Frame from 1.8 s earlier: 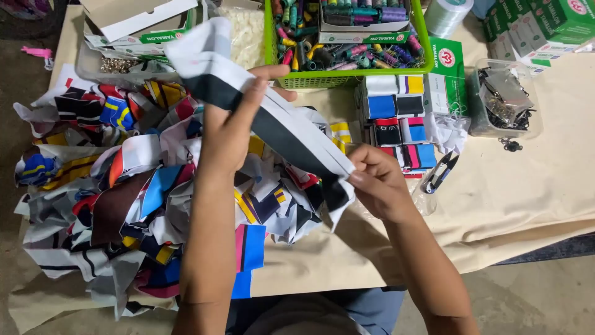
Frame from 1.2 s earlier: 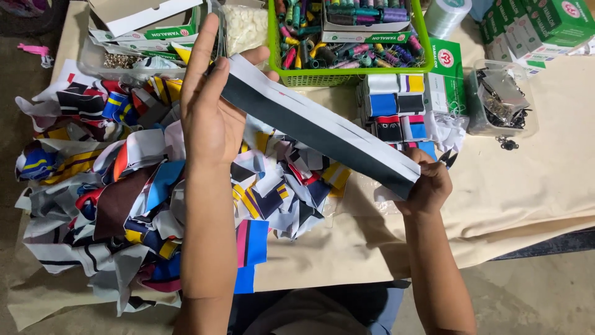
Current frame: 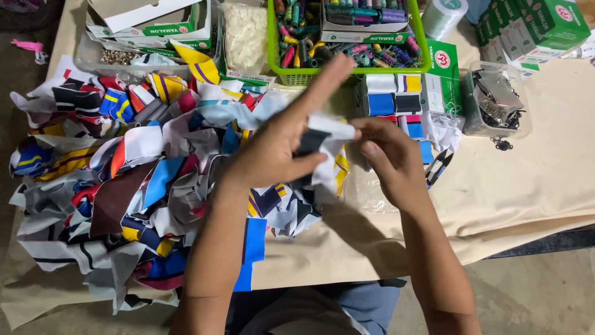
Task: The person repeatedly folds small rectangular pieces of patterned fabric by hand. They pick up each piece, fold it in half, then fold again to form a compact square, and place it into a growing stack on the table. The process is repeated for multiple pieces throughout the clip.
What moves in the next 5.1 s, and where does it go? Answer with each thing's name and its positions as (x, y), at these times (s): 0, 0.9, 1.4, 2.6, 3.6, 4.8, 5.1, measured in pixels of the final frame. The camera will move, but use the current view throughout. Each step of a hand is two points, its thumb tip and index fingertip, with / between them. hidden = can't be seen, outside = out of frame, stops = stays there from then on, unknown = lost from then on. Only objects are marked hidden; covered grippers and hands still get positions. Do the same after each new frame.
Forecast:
black and white fabric strip: (325, 147) (336, 134) (331, 131) (342, 168) (317, 127) (334, 125) (331, 139)
left hand: (324, 150)/(336, 59) (337, 153)/(342, 123) (332, 131)/(333, 144) (280, 88)/(264, 51) (301, 85)/(320, 91) (346, 154)/(343, 103) (333, 127)/(337, 114)
right hand: (364, 143)/(351, 126) (350, 113)/(349, 114) (348, 116)/(343, 113) (360, 146)/(341, 139) (323, 141)/(320, 129) (358, 114)/(342, 85) (358, 116)/(343, 82)

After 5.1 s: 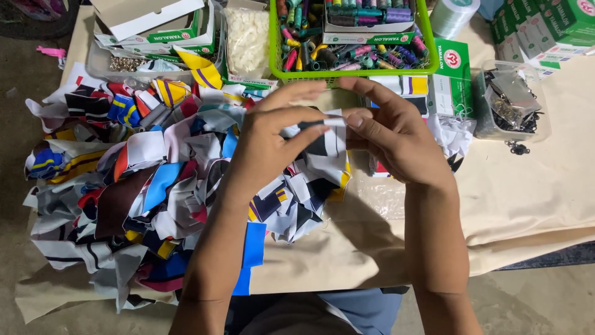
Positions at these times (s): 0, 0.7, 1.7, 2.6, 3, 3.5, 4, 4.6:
left hand: (327, 130)/(331, 117) (324, 117)/(320, 132) (324, 128)/(326, 125) (319, 117)/(322, 125) (315, 116)/(321, 124) (314, 116)/(320, 123) (315, 114)/(321, 116) (309, 111)/(325, 110)
right hand: (352, 118)/(338, 83) (342, 118)/(337, 136) (338, 116)/(335, 140) (333, 118)/(328, 128) (332, 115)/(326, 131) (328, 112)/(325, 117) (329, 115)/(325, 121) (325, 124)/(323, 122)

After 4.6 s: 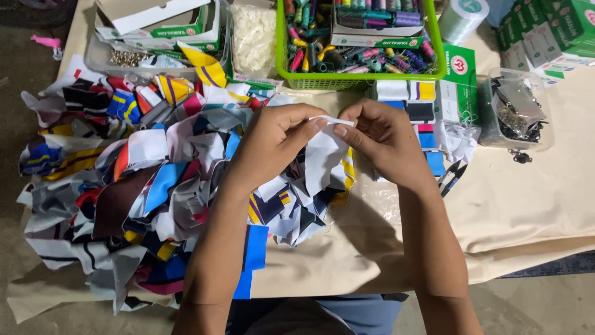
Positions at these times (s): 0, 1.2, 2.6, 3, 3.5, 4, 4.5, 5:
black and white fabric strip: (326, 146) (326, 140) (342, 148) (346, 152) (341, 131) (332, 121) (331, 114) (339, 118)
left hand: (322, 118)/(337, 117) (321, 106)/(328, 116) (318, 135)/(334, 132) (309, 141)/(334, 145) (334, 127)/(341, 125) (331, 115)/(331, 119) (327, 114)/(331, 108) (324, 126)/(337, 111)
right hand: (336, 130)/(334, 128) (342, 123)/(335, 136) (365, 133)/(353, 132) (374, 132)/(360, 136) (351, 131)/(343, 118) (344, 113)/(338, 112) (336, 113)/(328, 114) (354, 114)/(342, 107)

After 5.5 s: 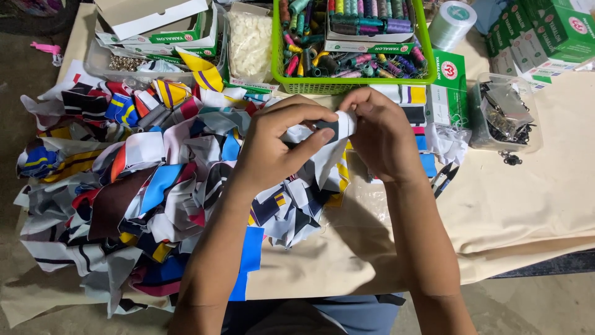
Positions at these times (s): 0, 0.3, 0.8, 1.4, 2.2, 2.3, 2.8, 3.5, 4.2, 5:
black and white fabric strip: (335, 132) (328, 125) (327, 117) (327, 111) (339, 130) (339, 135) (338, 130) (402, 103) (331, 130) (329, 124)
left hand: (329, 129)/(338, 117) (322, 116)/(332, 106) (316, 102)/(321, 107) (327, 115)/(331, 108) (322, 125)/(332, 119) (317, 126)/(331, 121) (330, 125)/(334, 120) (343, 152)/(340, 129) (328, 141)/(329, 122) (314, 125)/(323, 111)
right hand: (362, 113)/(340, 106) (336, 121)/(333, 114) (330, 118)/(328, 113) (333, 115)/(329, 110) (355, 116)/(344, 113) (357, 120)/(346, 117) (346, 122)/(337, 91) (485, 61)/(486, 64) (341, 128)/(339, 118) (338, 120)/(330, 111)

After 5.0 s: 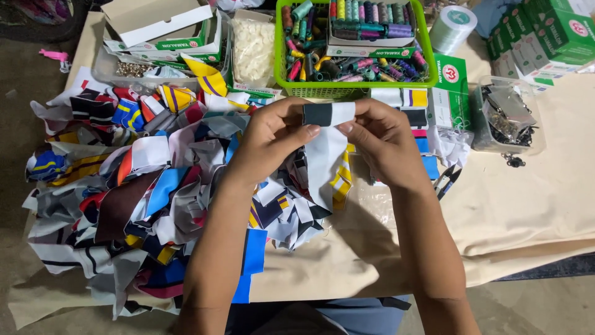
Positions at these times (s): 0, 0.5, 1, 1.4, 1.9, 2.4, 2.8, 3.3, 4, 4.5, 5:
black and white fabric strip: (328, 126) (335, 131) (338, 128) (336, 126) (337, 120) (337, 119) (339, 116) (334, 115) (343, 139) (335, 130) (331, 114)
left hand: (314, 127)/(322, 114) (327, 127)/(327, 117) (331, 129)/(334, 123) (332, 130)/(331, 100) (331, 129)/(336, 118) (328, 127)/(333, 119) (329, 120)/(334, 109) (324, 124)/(332, 104) (318, 122)/(337, 121) (328, 124)/(328, 117) (323, 109)/(325, 109)
right hand: (337, 122)/(330, 113) (375, 113)/(370, 78) (343, 139)/(360, 62) (350, 124)/(344, 117) (347, 126)/(342, 115) (353, 122)/(348, 119) (352, 120)/(347, 116) (346, 119)/(340, 113) (361, 127)/(350, 121) (366, 128)/(345, 110) (338, 116)/(332, 110)

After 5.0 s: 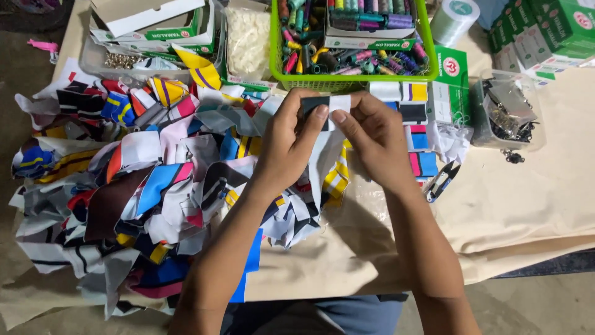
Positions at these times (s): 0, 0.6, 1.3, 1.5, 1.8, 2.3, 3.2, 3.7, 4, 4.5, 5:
black and white fabric strip: (327, 110) (323, 108) (338, 126) (331, 118) (329, 119) (314, 116) (300, 118) (300, 119) (305, 122) (289, 119) (291, 119)
black thread snips: (442, 181) (442, 181) (442, 181) (442, 181) (442, 181) (444, 181) (479, 142) (336, 109) (341, 105) (314, 114) (317, 116)
left hand: (319, 105)/(321, 106) (310, 107)/(314, 103) (332, 123)/(325, 113) (329, 122)/(327, 112) (329, 120)/(325, 114) (314, 112)/(312, 101) (299, 109)/(309, 93) (301, 110)/(308, 99) (311, 104)/(320, 103) (290, 95)/(293, 89) (292, 97)/(295, 89)
right hand: (335, 113)/(329, 105) (328, 119)/(320, 109) (364, 120)/(341, 96) (339, 117)/(332, 95) (338, 120)/(337, 113) (450, 186)/(457, 188) (477, 162)/(484, 160) (312, 118)/(334, 127) (321, 123)/(326, 118) (327, 112)/(305, 114) (330, 114)/(308, 117)

